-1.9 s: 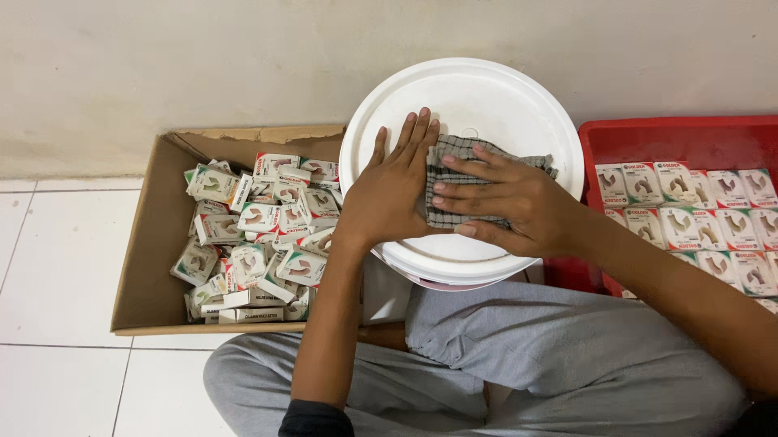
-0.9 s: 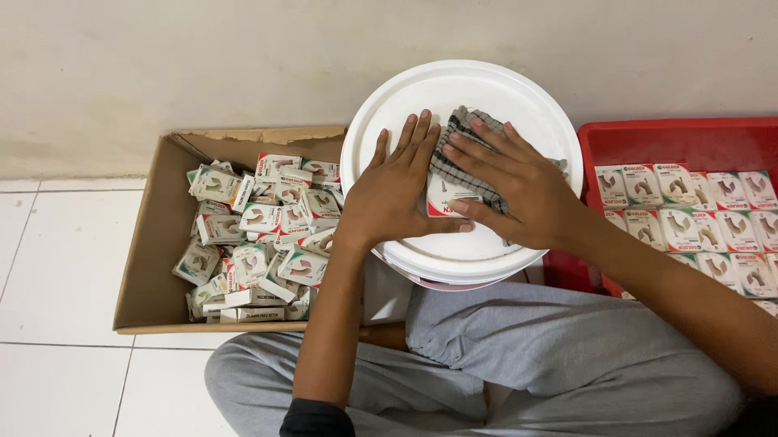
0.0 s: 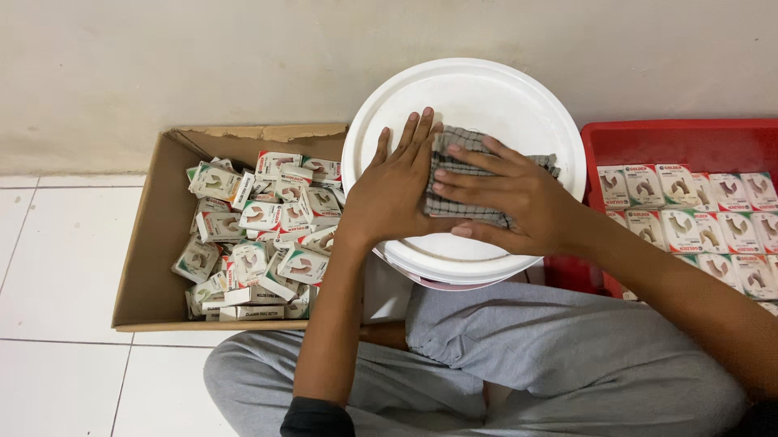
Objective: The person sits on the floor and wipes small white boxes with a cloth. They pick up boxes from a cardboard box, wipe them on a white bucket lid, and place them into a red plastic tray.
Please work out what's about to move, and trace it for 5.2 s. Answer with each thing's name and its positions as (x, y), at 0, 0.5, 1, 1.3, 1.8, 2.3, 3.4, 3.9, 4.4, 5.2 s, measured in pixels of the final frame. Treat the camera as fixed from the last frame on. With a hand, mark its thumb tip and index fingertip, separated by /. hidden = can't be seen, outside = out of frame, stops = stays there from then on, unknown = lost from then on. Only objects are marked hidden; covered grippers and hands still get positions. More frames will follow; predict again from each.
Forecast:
grey checked cloth: (484, 177) (493, 163) (494, 162) (485, 175) (488, 169) (497, 162) (482, 181) (483, 175) (487, 162) (500, 141)
right hand: (455, 232)/(439, 194) (462, 204)/(449, 152) (463, 198)/(452, 147) (460, 220)/(440, 193) (460, 209)/(444, 164) (468, 186)/(448, 153) (456, 237)/(435, 200) (456, 247)/(437, 180) (449, 241)/(442, 156) (487, 152)/(468, 125)

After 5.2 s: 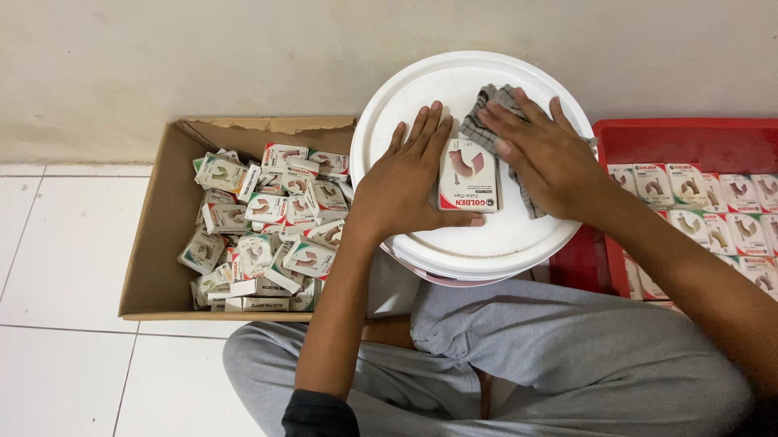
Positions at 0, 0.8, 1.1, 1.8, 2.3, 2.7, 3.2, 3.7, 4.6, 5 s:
grey checked cloth: (513, 136) (533, 117) (533, 117) (533, 117) (533, 117) (533, 117) (522, 117) (514, 150) (488, 152) (483, 160)
small white Golden cable clips box: (468, 176) (468, 172) (475, 160) (475, 175) (474, 173) (463, 163) (464, 168) (464, 176) (462, 182) (460, 193)
left hand: (480, 231)/(451, 122) (463, 218)/(447, 121) (461, 205)/(468, 108) (462, 165)/(443, 119) (467, 185)/(438, 162) (444, 202)/(432, 146) (475, 220)/(459, 96) (471, 227)/(460, 119) (483, 226)/(452, 113) (480, 226)/(449, 112)
right hand: (499, 147)/(480, 119) (491, 219)/(480, 123) (484, 208)/(495, 115) (502, 160)/(502, 132) (503, 178)/(506, 198) (480, 205)/(487, 147) (512, 145)/(511, 97) (513, 164)/(511, 137) (482, 182)/(465, 133) (480, 194)/(457, 157)

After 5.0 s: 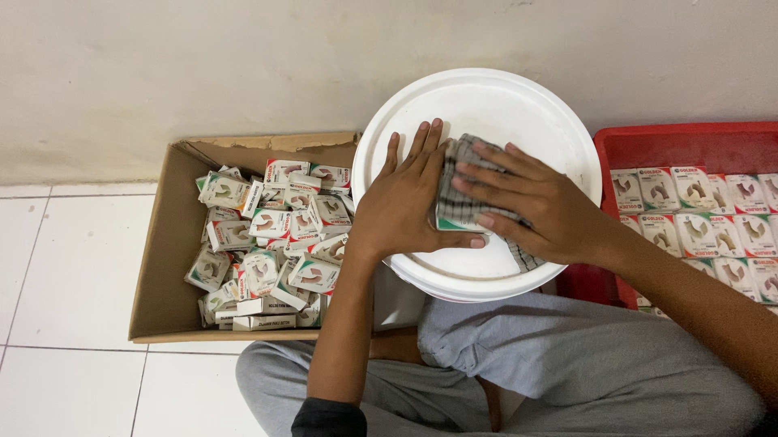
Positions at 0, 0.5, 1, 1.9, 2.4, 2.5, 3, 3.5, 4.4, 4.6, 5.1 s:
grey checked cloth: (484, 189) (485, 187) (488, 199) (491, 171) (484, 178) (489, 172) (485, 183) (486, 196) (533, 140) stops
small white Golden cable clips box: (462, 216) (463, 216) (463, 210) (465, 198) (462, 204) (465, 197) (463, 213) (464, 204) (465, 188) (464, 190) (579, 177)
left hand: (483, 248)/(448, 134) (483, 245)/(443, 131) (427, 222)/(443, 130) (483, 236)/(443, 131) (484, 238)/(445, 125) (485, 239)/(445, 125) (484, 238)/(444, 127) (426, 222)/(444, 130) (484, 238)/(422, 126) (487, 235)/(420, 141) (583, 227)/(532, 118)
right hand: (482, 219)/(457, 183) (486, 220)/(457, 185) (478, 260)/(450, 213) (483, 209)/(470, 151) (483, 210)/(463, 161) (485, 201)/(470, 149) (486, 217)/(459, 174) (477, 242)/(450, 212) (482, 238)/(502, 139) (484, 235)/(491, 150) (596, 232)/(620, 132)

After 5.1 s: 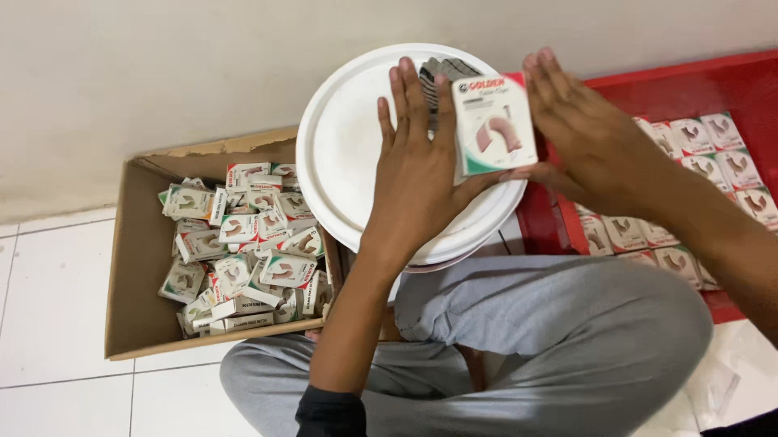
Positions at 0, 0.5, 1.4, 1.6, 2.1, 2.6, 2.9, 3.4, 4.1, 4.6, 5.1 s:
small white Golden cable clips box: (495, 124) (726, 111) (700, 132) (718, 127) (704, 141) (684, 148) (679, 144) (684, 139) hidden hidden hidden
left hand: (511, 173)/(441, 73) (707, 169)/(681, 60) (680, 169)/(665, 112) (698, 163)/(682, 108) (694, 171)/(677, 119) (682, 167)/(670, 120) (675, 166)/(674, 117) (679, 160)/(680, 119) (697, 154)/(705, 75) (391, 270)/(332, 212) (203, 284)/(146, 238)
right hand: (517, 173)/(520, 74) (728, 164)/outside (719, 156)/(742, 112) (735, 151)/(762, 108) (710, 172)/(736, 126) (688, 171)/(706, 137) (680, 168)/(694, 133) (687, 159)/(695, 127) (716, 136)/(750, 73) (418, 261)/(411, 198) (203, 289)/(169, 247)

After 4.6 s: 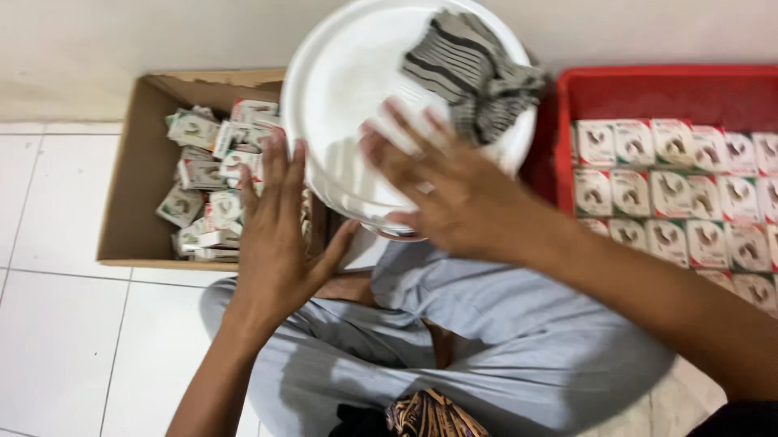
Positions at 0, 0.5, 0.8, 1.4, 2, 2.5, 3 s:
small white Golden cable clips box: (202, 171) (202, 171) (202, 171) (203, 174) (210, 193) (216, 190) (209, 178)
left hand: (355, 223)/(299, 148) (188, 206)/(137, 148) (185, 191)/(151, 147) (204, 185)/(174, 150) (220, 211)/(182, 154) (221, 214)/(197, 161) (222, 204)/(191, 156)
right hand: (382, 218)/(371, 144) (182, 208)/(153, 160) (197, 173)/(187, 134) (220, 188)/(199, 158) (230, 183)/(204, 184) (238, 194)/(212, 164) (222, 192)/(206, 159)

